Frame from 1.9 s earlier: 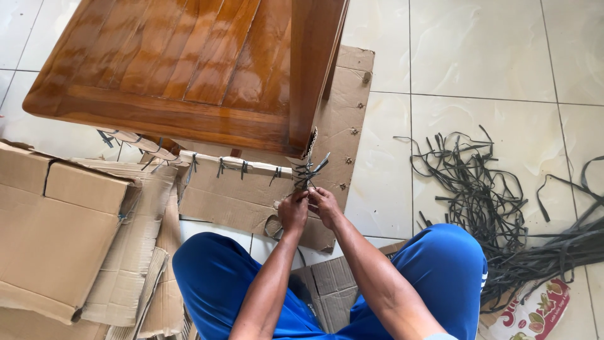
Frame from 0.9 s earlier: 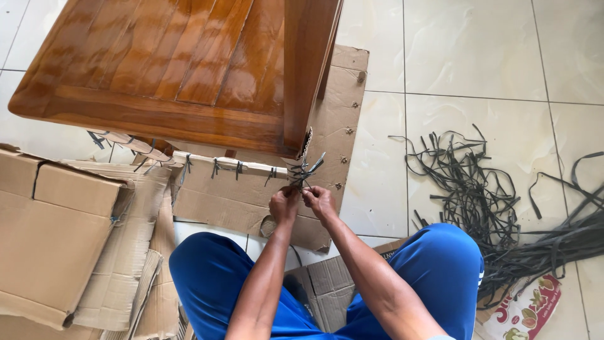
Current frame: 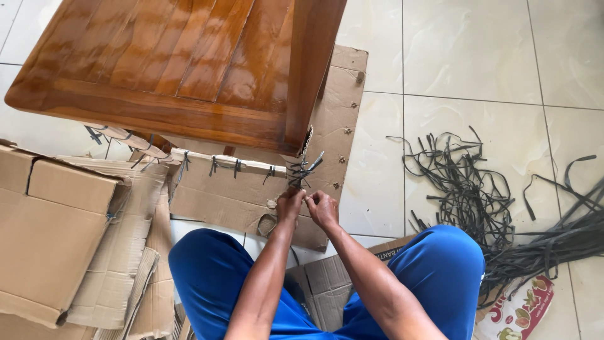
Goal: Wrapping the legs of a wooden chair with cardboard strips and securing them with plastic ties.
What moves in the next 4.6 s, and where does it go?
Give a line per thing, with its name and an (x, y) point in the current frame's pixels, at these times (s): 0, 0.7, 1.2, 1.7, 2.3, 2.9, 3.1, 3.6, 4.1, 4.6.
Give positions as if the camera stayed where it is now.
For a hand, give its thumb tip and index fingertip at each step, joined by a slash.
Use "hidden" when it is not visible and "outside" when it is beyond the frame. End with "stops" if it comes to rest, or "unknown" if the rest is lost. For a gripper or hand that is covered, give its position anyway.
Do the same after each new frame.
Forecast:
glossy wooden chair: (204, 59) (204, 59) (204, 59) (208, 49) (211, 43) (211, 39) (217, 31) (254, 23) (284, 13) (295, 31)
flat cardboard sheet with punched holes: (280, 164) (280, 164) (280, 164) (280, 164) (280, 164) (255, 166) (254, 161) (269, 157) (289, 150) (293, 159)
black plastic tie: (302, 190) (299, 193) (299, 180) (280, 201) (280, 201) (280, 201) (280, 201) (280, 201) (280, 201) hidden
left hand: (302, 191)/(303, 192) (299, 187)/(299, 191) (270, 172)/(269, 172) (240, 151)/(249, 135) (248, 151)/(234, 136) (245, 138)/(229, 125) (242, 130)/(235, 120) (236, 121)/(242, 110) (228, 134)/(220, 119) (332, 190)/(277, 168)
right hand: (306, 196)/(311, 199) (302, 204)/(306, 204) (316, 169)/(317, 166) (334, 75)/(327, 77) (312, 71)/(306, 76) (319, 65)/(302, 82) (330, 64)/(312, 84) (339, 75)/(320, 78) (401, 86)/(371, 102) outside

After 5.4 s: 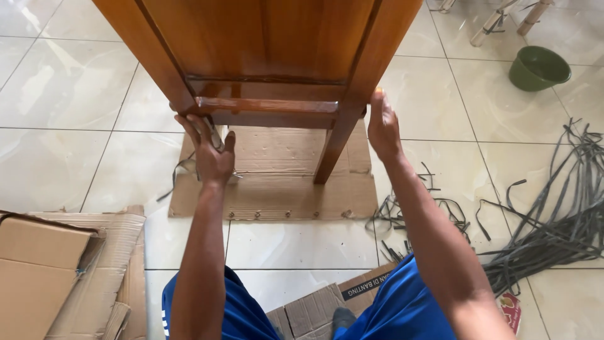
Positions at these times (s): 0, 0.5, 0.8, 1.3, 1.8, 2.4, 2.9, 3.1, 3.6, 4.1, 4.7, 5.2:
glossy wooden chair: (269, 66) (288, 68) (293, 74) (295, 81) (302, 82) (311, 90) (313, 96) (320, 114) stops
flat cardboard sheet with punched holes: (276, 161) (292, 169) (295, 174) (293, 177) (293, 173) (298, 182) (300, 177) stops
left hand: (233, 134)/(185, 112) (229, 110)/(193, 88) (261, 120)/(230, 94) (356, 178)/(305, 144) (340, 169)/(303, 138) (313, 183)/(278, 139) (314, 221)/(301, 196) (310, 238)/(307, 232) (259, 246)/(257, 232) (138, 319)/(122, 320) outside (175, 330)/(155, 324)
right hand: (380, 91)/(363, 86) (353, 139)/(355, 130) (351, 145)/(359, 137) (390, 106)/(379, 113) (383, 107)/(375, 116) (374, 128)/(366, 136) (380, 188)/(380, 191) (378, 201)/(377, 196) (330, 212)/(332, 203) (314, 227)/(314, 220) (312, 236)/(312, 230) (303, 240)/(303, 234)

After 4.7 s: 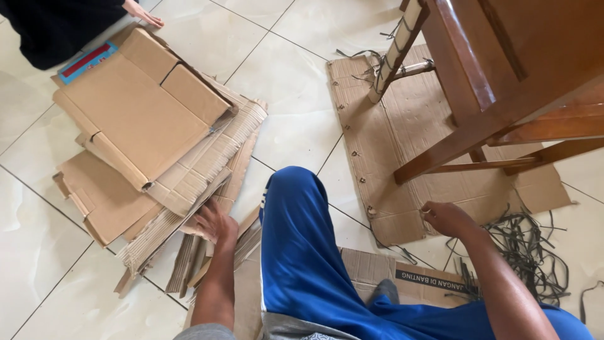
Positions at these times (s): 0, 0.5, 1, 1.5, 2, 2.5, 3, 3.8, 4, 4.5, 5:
narrow folded cardboard strip: (225, 247) (219, 267) (332, 181) (386, 193) (392, 203) (384, 216) (369, 210) stops
narrow folded cardboard strip: (231, 258) (220, 281) (342, 196) (407, 215) (444, 233) (423, 244) (403, 242) (411, 245) (420, 245) (478, 245) (478, 245)
wide corrugated cardboard strip: (184, 264) (184, 264) (184, 264) (184, 264) (184, 264) (184, 264) (184, 264) (222, 258) (267, 203) (373, 184) (399, 201)
creased cardboard strip: hidden hidden hidden hidden hidden hidden hidden hidden hidden (353, 261) (369, 205)
left hand: (230, 220)/(210, 198) (268, 223)/(257, 209) (340, 177)/(333, 172) (405, 168)/(405, 168) (400, 203)/(398, 192) (381, 209)/(382, 199) (277, 231)/(254, 218) (243, 235)/(222, 233) (275, 230)/(257, 224) (358, 232)/(350, 216) (366, 242)/(359, 226)
right hand: (424, 215)/(424, 210) (416, 214)/(415, 208) (381, 218)/(382, 213) (374, 220)/(372, 212) (418, 210)/(408, 205) (385, 221)/(384, 219) (378, 229)/(402, 219) (369, 238)/(377, 228) (368, 238)/(375, 229) (381, 226)/(378, 223) (392, 228)/(394, 222)

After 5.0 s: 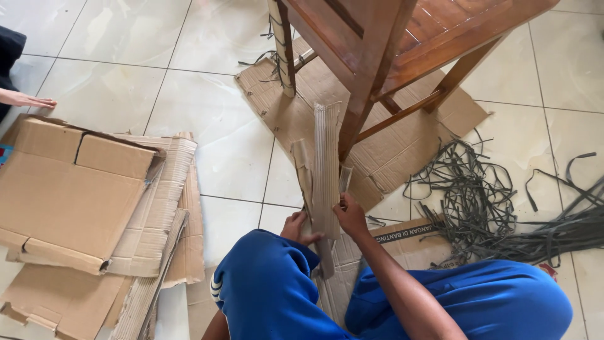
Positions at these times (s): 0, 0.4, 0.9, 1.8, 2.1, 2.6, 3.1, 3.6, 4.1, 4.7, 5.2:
wide corrugated cardboard strip: (327, 179) (326, 191) (350, 191) (335, 214) (333, 207) (355, 158) (353, 132) (349, 124) (347, 129) (343, 140) (340, 143)
creased cardboard strip: (307, 194) (315, 209) (315, 186) (313, 201) (296, 191) (292, 181) stops
left hand: (316, 228)/(305, 216) (316, 226)/(306, 213) (279, 238)/(270, 220) (239, 264)/(228, 242) (271, 233)/(257, 213) (271, 216)/(255, 198) (342, 139)/(327, 102) (369, 118)/(353, 104) (367, 121)/(357, 107) (362, 138)/(351, 120) (362, 140)/(340, 119)
right hand: (334, 205)/(335, 198) (358, 216)/(359, 213) (373, 219)/(376, 213) (346, 238)/(349, 229) (347, 227)/(340, 213) (364, 165)/(359, 159) (366, 133)/(362, 131) (351, 139)/(357, 124) (347, 140)/(355, 131) (343, 153)/(351, 138) (341, 161)/(354, 165)

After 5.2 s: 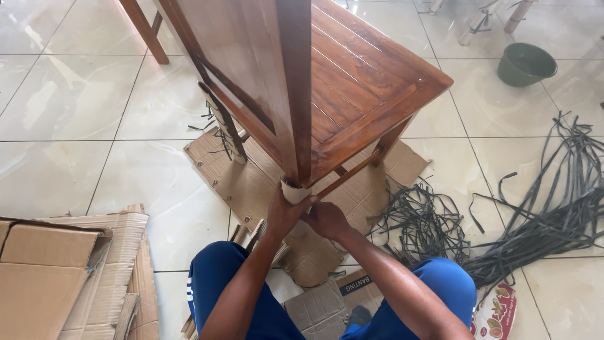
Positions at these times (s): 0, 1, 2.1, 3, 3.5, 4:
wide corrugated cardboard strip: (296, 197) (300, 208) (300, 208) (300, 208) (254, 250) (255, 208)
black plastic tie: hidden hidden (381, 229) (356, 219) (348, 214) (336, 209)
left hand: (314, 198)/(292, 178) (328, 246)/(313, 239) (337, 252)/(332, 238) (350, 219)/(355, 197) (327, 221)/(329, 209) (301, 229)/(298, 225)
right hand: (300, 214)/(313, 216) (339, 231)/(352, 220) (382, 244)/(380, 239) (354, 214)/(356, 207) (353, 185)/(348, 184) (327, 199)/(324, 193)

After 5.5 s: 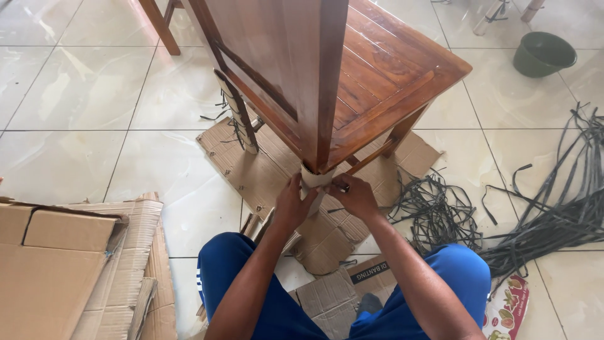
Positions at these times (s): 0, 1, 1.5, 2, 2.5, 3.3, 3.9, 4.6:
black plastic tie: (335, 196) (331, 197) (327, 189) (324, 185) (321, 185) (308, 179) (303, 183) (309, 188)
left hand: (318, 189)/(302, 168) (316, 188)/(300, 164) (320, 190)/(307, 170) (321, 182)/(314, 161) (322, 189)/(309, 158) (294, 172)/(297, 165) (290, 180)/(294, 180) (304, 195)/(302, 196)
right hand: (327, 187)/(333, 182) (316, 190)/(325, 171) (309, 190)/(321, 177) (301, 192)/(314, 173) (299, 189)/(309, 175) (303, 181)/(310, 173) (299, 183)/(311, 171) (306, 186)/(327, 182)

